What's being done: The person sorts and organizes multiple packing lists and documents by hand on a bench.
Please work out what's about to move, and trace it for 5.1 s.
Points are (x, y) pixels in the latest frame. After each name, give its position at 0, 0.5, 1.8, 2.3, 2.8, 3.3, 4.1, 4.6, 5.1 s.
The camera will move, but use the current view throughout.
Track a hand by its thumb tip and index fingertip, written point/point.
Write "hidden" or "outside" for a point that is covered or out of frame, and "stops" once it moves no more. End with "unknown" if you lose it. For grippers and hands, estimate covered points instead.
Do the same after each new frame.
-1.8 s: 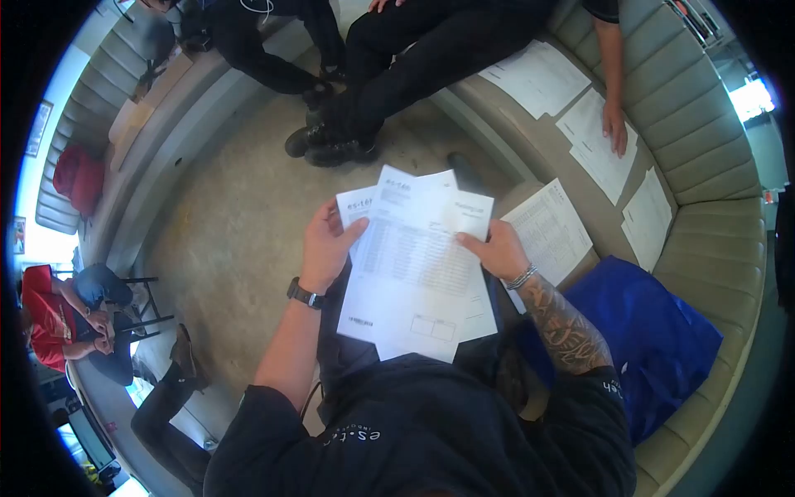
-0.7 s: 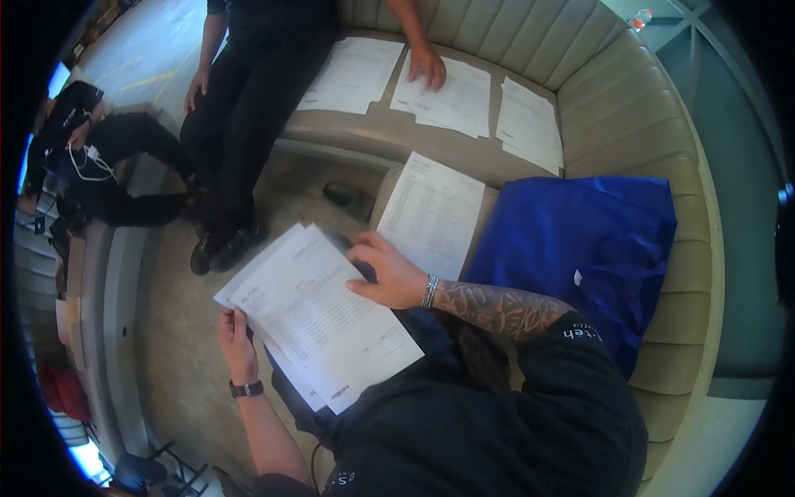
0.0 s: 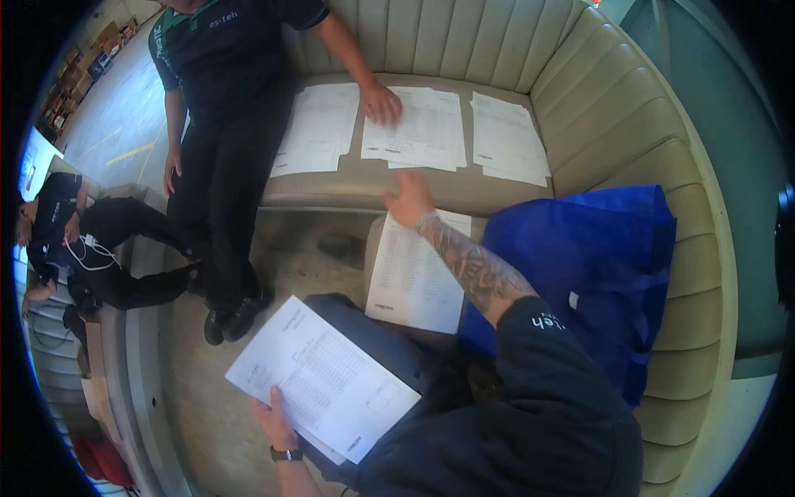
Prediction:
stack of white packing lists: (415, 127) (415, 127) (412, 125) (414, 125) (434, 46) (424, 127) stops
right hand: (386, 194)/(397, 179) (411, 157)/(424, 140) (388, 151)/(403, 135) (376, 146)/(380, 136) (443, 66)/(445, 57) (397, 165)/(401, 142) (444, 225)/(450, 211) (447, 228)/(447, 222) (446, 229)/(446, 222)

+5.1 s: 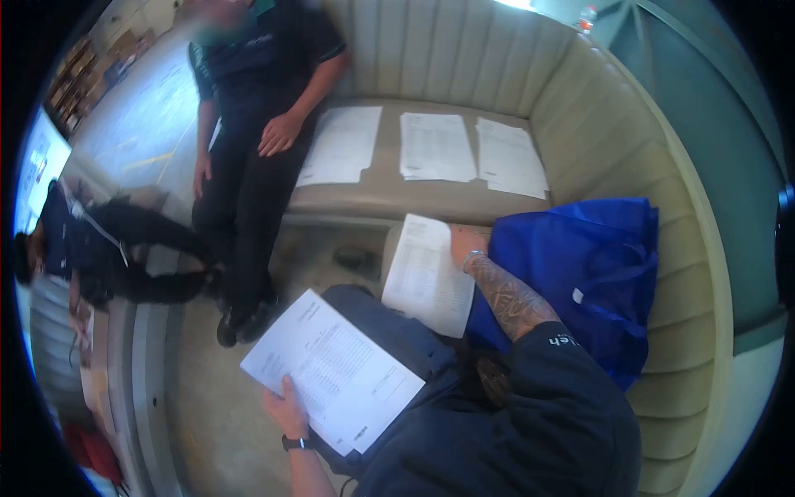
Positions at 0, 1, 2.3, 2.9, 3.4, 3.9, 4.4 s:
white packing list sheets: (329, 373) (298, 392) (318, 371) (324, 372) (329, 365) stops
stack of white packing lists: (511, 158) (511, 158) (511, 158) (511, 158) (510, 155) (521, 139) (515, 153)
right hand: (455, 238)/(455, 233) (360, 303)/(360, 300) (351, 295)/(356, 287) (440, 188)/(455, 182) (492, 178)/(517, 179) (527, 153)/(535, 151) (511, 177)/(521, 176)

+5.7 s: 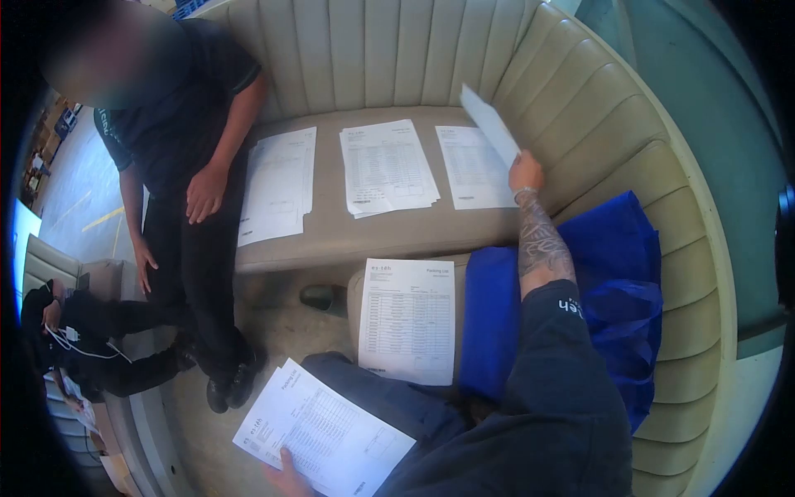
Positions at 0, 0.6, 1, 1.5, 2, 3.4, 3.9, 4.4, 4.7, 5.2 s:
white packing list sheets: (319, 432) (320, 431) (318, 435) (317, 437) (317, 438) (318, 436) (318, 435) (320, 435) (305, 440) (296, 465)
packing list with long table: (407, 321) (407, 321) (407, 321) (408, 323) (389, 289) (451, 177) (470, 173) (477, 167) stops
stack of white packing lists: (489, 128) (474, 144) (473, 160) stops
right hand: (517, 157)/(519, 158) (497, 170)/(496, 161) (480, 206)/(485, 192) (431, 281)/(431, 265) (418, 238)/(411, 226) (482, 148)/(481, 141) (452, 210)/(462, 188) (462, 202)/(470, 185) (388, 238)/(384, 218) (333, 397)/(336, 379)

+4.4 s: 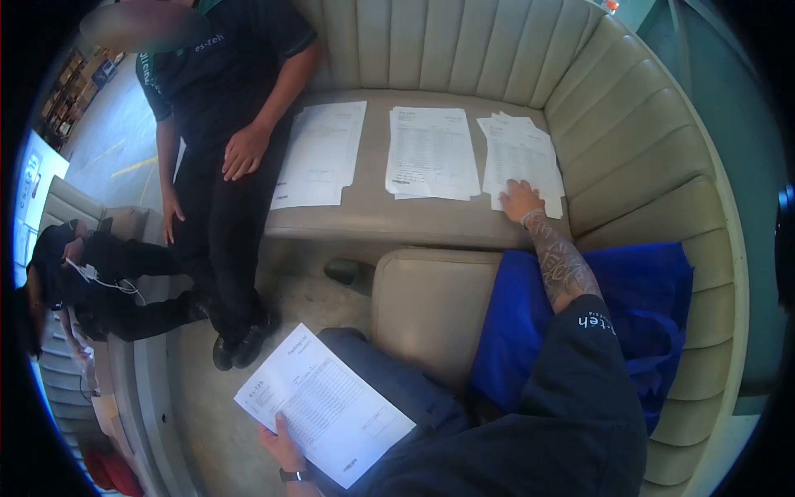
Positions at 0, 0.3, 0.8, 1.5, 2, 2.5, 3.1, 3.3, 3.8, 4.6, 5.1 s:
white packing list sheets: (320, 406) (305, 409) (289, 432) (316, 407) (318, 397) (304, 322) (312, 154) (318, 151) (317, 152) hidden hidden
white packing list sheet: hidden hidden (321, 401) (376, 233) (428, 156) stops
stack of white packing lists: (319, 154) (319, 154) (319, 154) (319, 154) (319, 154) (319, 154) (319, 154) (319, 154) (315, 158) (302, 126) (304, 204)
left hand: (279, 415)/(273, 408) (276, 414)/(268, 405) (273, 421)/(271, 414) (275, 416)/(272, 410) (287, 407)/(274, 400) (263, 333)/(251, 322) (276, 366)/(261, 354) (287, 363)/(274, 352) (291, 363)/(279, 356) (254, 257)/(229, 231) (266, 195)/(267, 191)
right hand: (503, 198)/(512, 183) (426, 221)/(425, 201) (342, 371)/(348, 354) (405, 204)/(409, 194) (460, 145)/(467, 140) (341, 309)/(329, 287) (333, 144)/(345, 142) (333, 148)/(353, 139) (330, 149)/(362, 141) (334, 145)/(331, 134) (351, 192)/(345, 176)

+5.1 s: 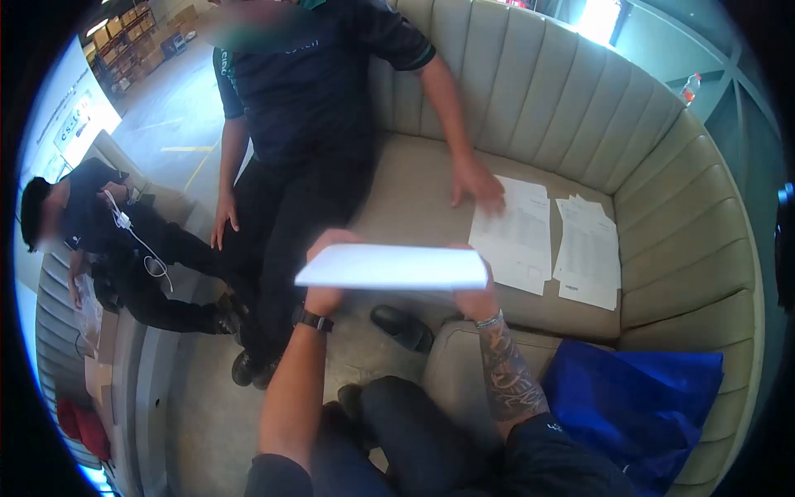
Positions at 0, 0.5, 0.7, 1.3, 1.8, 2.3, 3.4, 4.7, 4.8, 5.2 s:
stack of white packing lists: (393, 267) (410, 226) (412, 228) (368, 485) outside (380, 493) (384, 496) (405, 486) (407, 485) (433, 460)
left hand: (354, 248)/(355, 244) (374, 235)/(358, 208) (363, 242)/(362, 225) (322, 465)/(318, 445) (321, 481)/(317, 474) (315, 480)/(312, 472) (328, 482)/(322, 469) (311, 477)/(312, 467) (312, 476)/(314, 465) outside/(348, 488)
right hand: (450, 270)/(448, 252) (457, 235)/(459, 217) (450, 247)/(453, 231) (410, 455)/(418, 437) (433, 459)/(431, 450) (443, 456)/(438, 439) (450, 459)/(440, 445) (490, 436)/(479, 419) stops

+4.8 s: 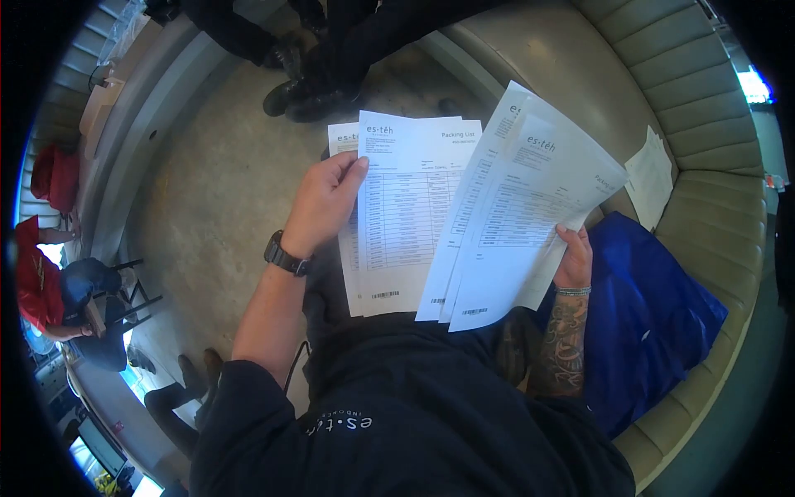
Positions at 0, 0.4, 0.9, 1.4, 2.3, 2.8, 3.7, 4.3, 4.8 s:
stack of white packing lists: (497, 214) (524, 207) (523, 208) (507, 211) (492, 211) (486, 200) (470, 214) (464, 212) (472, 213)
left hand: (367, 169)/(370, 162) (415, 236)/(423, 188) (385, 221)/(375, 171) (460, 224)/(460, 220) (413, 218)/(412, 216) (377, 197)/(379, 194) (388, 212)/(379, 194) (377, 195)/(379, 195) (389, 202)/(386, 193)
right hand: (561, 229)/(558, 206) (565, 228)/(561, 203) (566, 229)/(564, 204) (553, 227)/(548, 209) (547, 223)/(542, 209) (568, 224)/(562, 210) (558, 220)/(550, 228) (577, 219)/(562, 211) (561, 220)/(550, 216)

